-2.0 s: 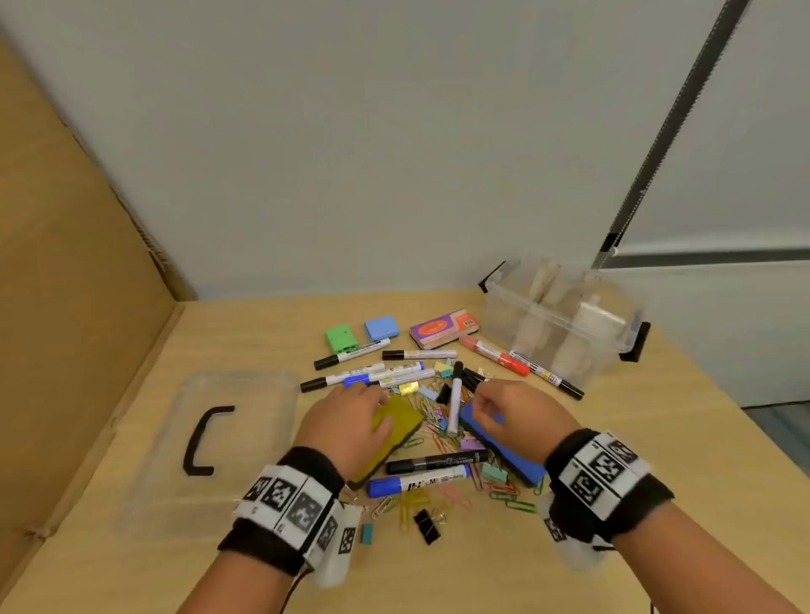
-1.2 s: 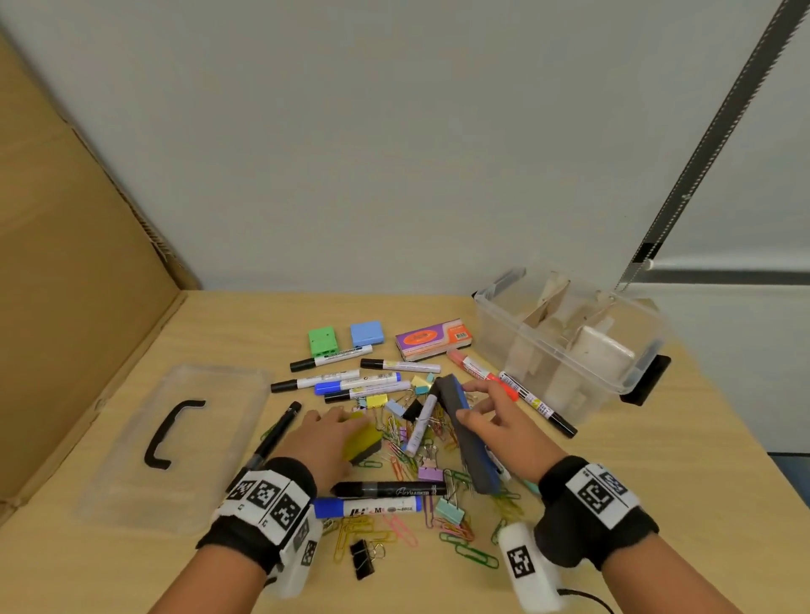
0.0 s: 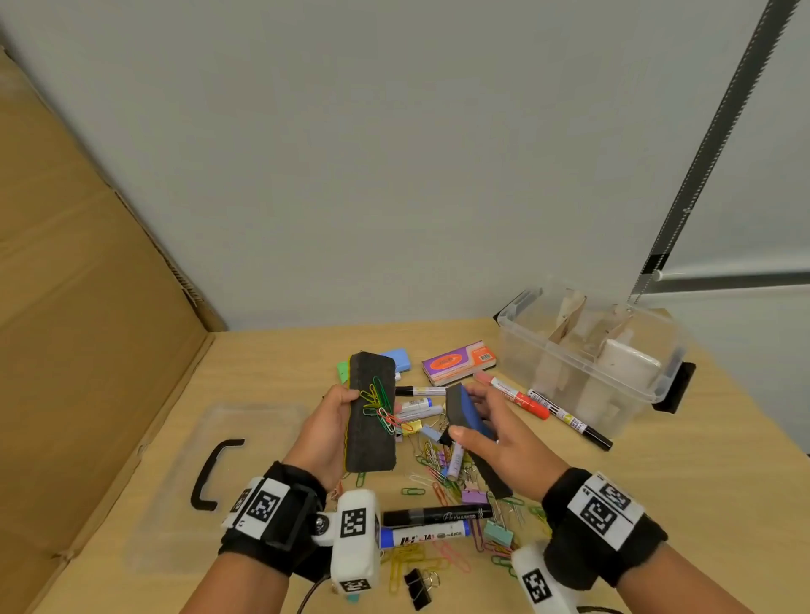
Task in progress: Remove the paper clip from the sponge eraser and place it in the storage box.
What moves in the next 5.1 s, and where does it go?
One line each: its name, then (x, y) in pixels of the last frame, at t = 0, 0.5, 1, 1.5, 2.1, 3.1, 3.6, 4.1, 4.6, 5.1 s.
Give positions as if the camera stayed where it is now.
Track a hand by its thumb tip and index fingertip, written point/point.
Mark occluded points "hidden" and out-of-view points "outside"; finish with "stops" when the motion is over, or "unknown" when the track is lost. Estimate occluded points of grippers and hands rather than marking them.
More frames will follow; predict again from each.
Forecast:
yellow sponge eraser: (371, 413) (371, 398) (372, 398) (371, 402) (375, 406) (375, 403) (379, 414) (361, 410) (376, 447) (367, 441)
blue sponge eraser: (473, 437) (400, 445) (402, 452) (416, 455) (402, 452) (421, 473) (400, 449) (443, 457) (445, 441) (407, 429)
cluster of green and yellow paper clips: (378, 403) (377, 382) (378, 385) (379, 395) (375, 395) (374, 384) (381, 399) hidden hidden hidden
cluster of multicolored paper clips: hidden hidden hidden hidden hidden hidden hidden hidden (444, 447) (411, 438)
left hand: (354, 392)/(387, 389) (359, 378)/(389, 376) (359, 380)/(388, 374) (358, 383)/(382, 369) (359, 386)/(389, 377) (360, 382)/(385, 365) (372, 392)/(399, 376) (350, 389)/(372, 375) (374, 428)/(387, 406) (377, 425)/(395, 404)
right hand: (449, 430)/(455, 389) (392, 473)/(383, 398) (395, 484)/(388, 412) (407, 485)/(401, 414) (394, 482)/(390, 409) (411, 501)/(404, 436) (389, 485)/(383, 404) (434, 485)/(426, 427) (455, 387)/(438, 391) (420, 381)/(402, 377)

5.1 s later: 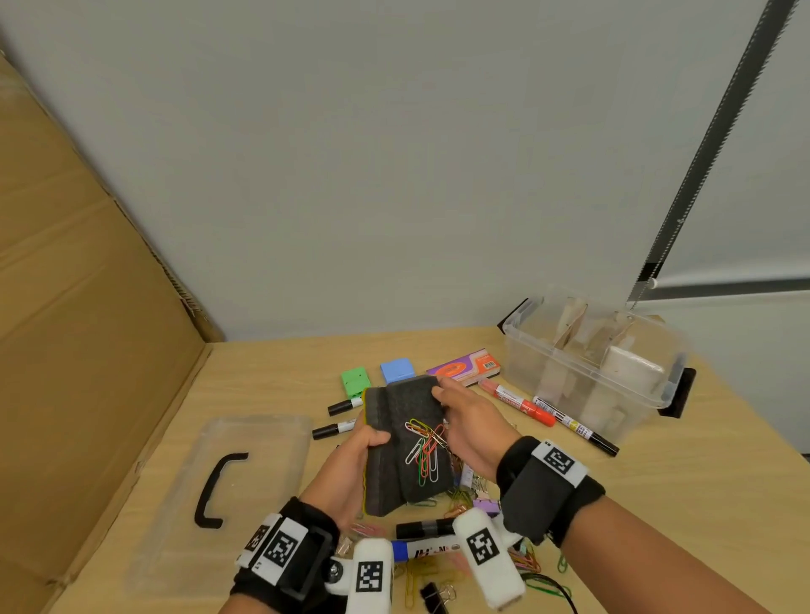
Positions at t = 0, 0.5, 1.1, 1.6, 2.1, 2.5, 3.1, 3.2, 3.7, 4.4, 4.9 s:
yellow sponge eraser: (381, 452) (378, 449) (350, 441) (359, 441) (356, 445) (356, 439) (364, 444) (360, 444) (377, 450) (318, 463) (319, 466)
blue sponge eraser: (421, 439) (410, 442) (380, 430) (388, 430) (384, 433) (385, 426) (390, 433) (387, 433) (401, 440) (343, 450) (343, 454)
purple and orange eraser box: (466, 368) (466, 368) (466, 368) (466, 368) (466, 368) (466, 368) (466, 368) (466, 368) (466, 368) (436, 375) (436, 333)
cluster of multicolored paper clips: (425, 448) (423, 444) (393, 428) (398, 424) (394, 427) (390, 413) (396, 410) (391, 410) (422, 442) hidden hidden
left hand: (392, 436)/(407, 414) (397, 418)/(406, 409) (364, 406)/(382, 403) (373, 405)/(395, 408) (370, 408)/(387, 407) (369, 404)/(388, 402) (378, 409)/(389, 404) (376, 409)/(383, 400) (397, 418)/(395, 403) (331, 421)/(342, 419) (332, 426)/(343, 427)
right hand: (433, 390)/(414, 386) (418, 394)/(404, 374) (435, 428)/(436, 431) (415, 438)/(414, 430) (439, 437)/(436, 429) (441, 434)/(436, 433) (422, 441)/(420, 448) (444, 455)/(439, 462) (420, 445)/(419, 440) (459, 390)/(436, 363) (441, 353)/(441, 322)

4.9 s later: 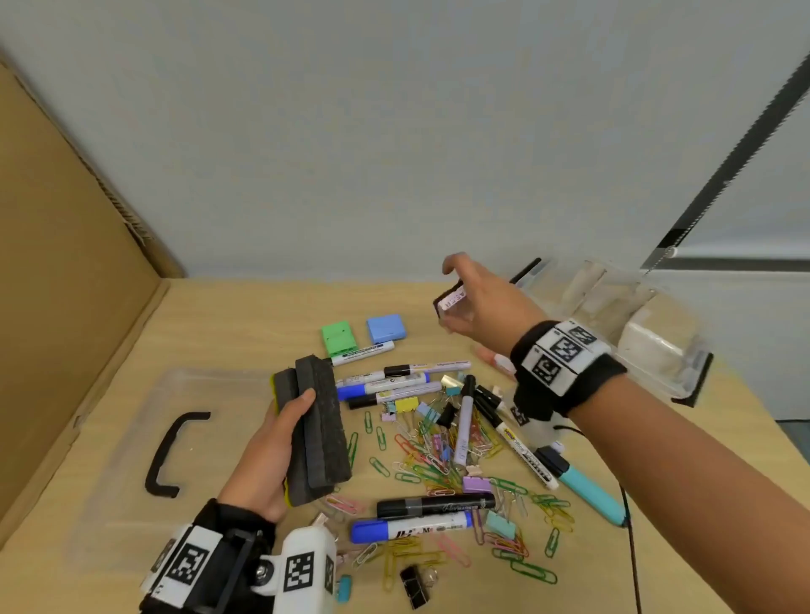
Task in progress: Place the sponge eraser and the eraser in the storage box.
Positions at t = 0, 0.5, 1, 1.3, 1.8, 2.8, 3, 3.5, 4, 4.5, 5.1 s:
yellow sponge eraser: (295, 436) (349, 425) (347, 428) (359, 426) (473, 406) (391, 412) (386, 416) (390, 415) (543, 296) (593, 243) (538, 300)
blue sponge eraser: (323, 422) (425, 433) (423, 426) (451, 433) (776, 477) (649, 271) (620, 283) (707, 297) stops
purple and orange eraser box: (453, 301) (610, 263) (631, 298) (648, 331) (648, 331) (648, 331) (648, 331) hidden hidden hidden hidden
left hand: (311, 393)/(324, 392) (368, 380)/(374, 376) (365, 383)/(373, 382) (386, 390)/(382, 379) (525, 413)/(481, 354) (428, 404)/(379, 356) (423, 406)/(375, 359) (426, 410)/(385, 359) (569, 320)/(534, 251) (557, 295)/(532, 248) (534, 297)/(522, 262)
right hand: (443, 315)/(447, 279) (594, 249)/(602, 238) (592, 303)/(582, 296) (563, 263)/(557, 257) (503, 364)/(489, 349) (573, 265)/(581, 251) (572, 291)/(571, 272) (518, 315)/(524, 296) (566, 294)/(538, 281) (621, 226)/(620, 214) (536, 284)/(537, 271)

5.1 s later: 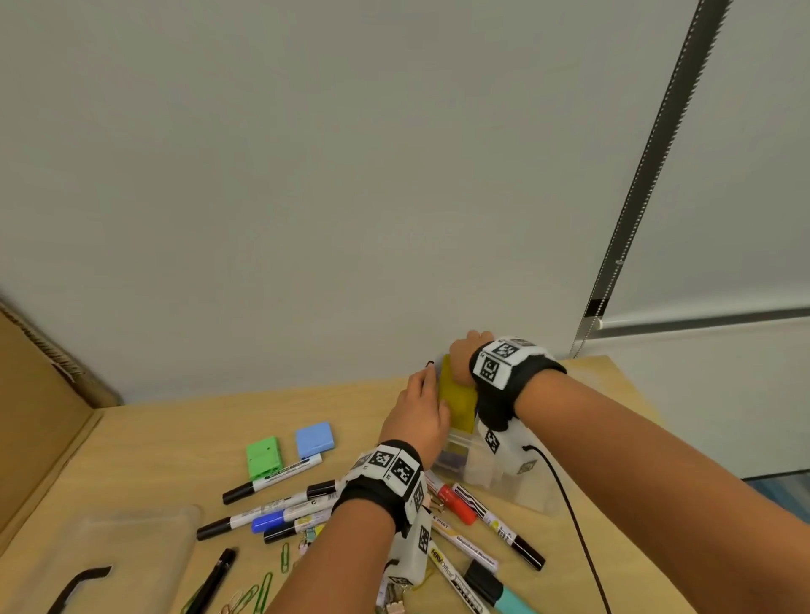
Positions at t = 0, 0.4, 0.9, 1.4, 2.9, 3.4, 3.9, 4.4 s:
small blue eraser: (314, 439) (314, 439) (314, 439) (307, 440) (421, 366) (448, 401) (453, 416) (453, 416)
small green eraser: (263, 457) (263, 457) (263, 457) (276, 453) (266, 451) (274, 459) (278, 450) (463, 376)
left hand: (444, 396)/(433, 360) (447, 390)/(432, 358) (276, 479)/(271, 441) (273, 463)/(273, 429) (270, 448)/(266, 432) (275, 459)/(275, 438) (276, 454)/(283, 428) (446, 400)/(453, 347)
right hand: (451, 380)/(456, 364) (454, 385)/(449, 371) (383, 440)/(369, 428) (333, 459)/(306, 428) (421, 363)/(413, 356) (454, 425)/(458, 390) (451, 382)/(449, 388) (466, 355)/(462, 355)

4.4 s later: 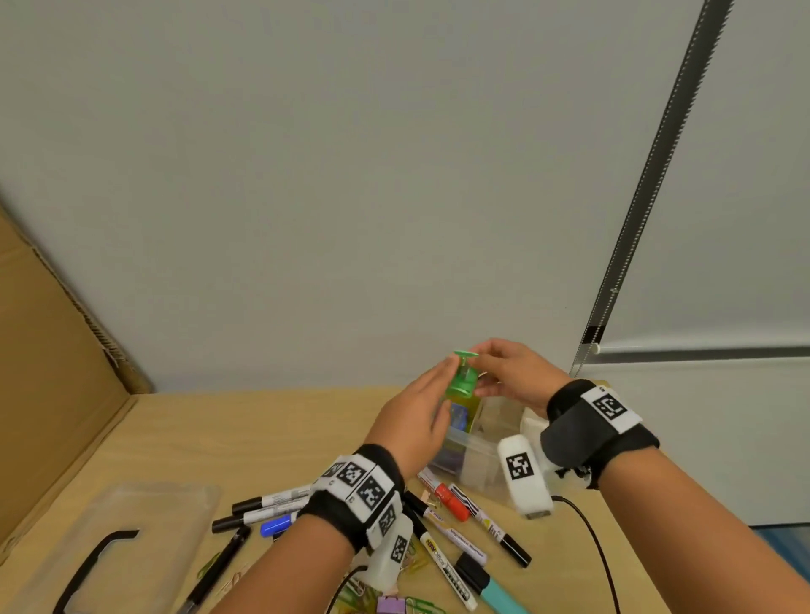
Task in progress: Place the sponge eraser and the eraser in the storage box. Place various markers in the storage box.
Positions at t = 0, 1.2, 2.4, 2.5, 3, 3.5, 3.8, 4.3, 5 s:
small green eraser: (463, 376) (459, 400) stops
black-capped marker with yellow label: (490, 525) (490, 525) (515, 406) (530, 402) (509, 419) (491, 433) (491, 433) hidden hidden
teal highlighter with black cap: (495, 592) (495, 592) (495, 592) (495, 592) (495, 592) (495, 589) (499, 508) (495, 402) (495, 433)
pair of white markers: (443, 546) (443, 546) (443, 546) (443, 546) (446, 547) (403, 509) (394, 499) (389, 501) (476, 413)
left hand: (447, 397)/(456, 350) (449, 402)/(440, 372) (415, 530)/(437, 502) (416, 530)/(437, 505) (414, 523)/(423, 517) (379, 508)/(384, 504) (370, 507)/(372, 496) (367, 513)/(370, 494) (462, 433)/(459, 419)
right hand: (467, 360)/(464, 360) (478, 377)/(470, 370) (532, 421)/(528, 405) (535, 414)/(533, 396) (490, 430)/(480, 421) (482, 597)/(482, 552) (483, 525)/(485, 492) (502, 409)/(499, 390) (575, 453)/(586, 413)

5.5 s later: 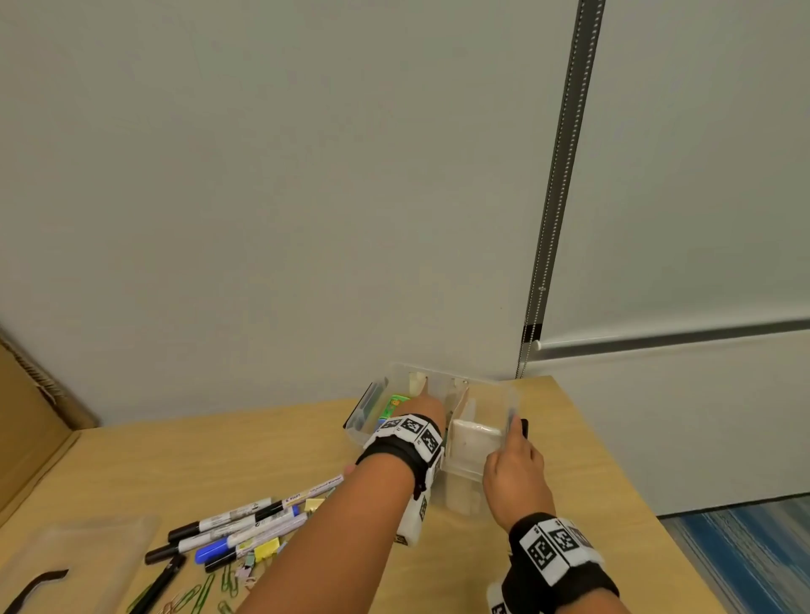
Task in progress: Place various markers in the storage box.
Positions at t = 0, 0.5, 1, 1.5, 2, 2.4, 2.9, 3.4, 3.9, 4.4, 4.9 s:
red marker: (368, 507) (368, 507) (368, 507) (364, 498) (418, 397) (413, 433) hidden hidden hidden hidden hidden
white marker with black cap: (314, 565) (314, 565) (314, 565) (327, 526) (285, 507) (282, 503) (398, 426) (432, 440) (445, 435) stops
left hand: (428, 421)/(427, 404) (423, 413)/(443, 404) (310, 518)/(315, 519) (333, 532)/(314, 552) (300, 512)/(288, 498) (287, 504)/(301, 503) (412, 434)/(425, 422) (429, 430)/(442, 416) (349, 426)/(362, 431) (222, 536)/(230, 528) (242, 559)/(240, 526)
right hand: (500, 450)/(518, 408) (499, 449)/(518, 407) (428, 469)/(427, 449) (382, 509)/(386, 499) (426, 402)/(428, 388) (420, 419)/(420, 427) (474, 444)/(485, 420) (472, 443)/(477, 430) (474, 446)/(485, 431) (322, 493)/(312, 481) (316, 502)/(307, 483)

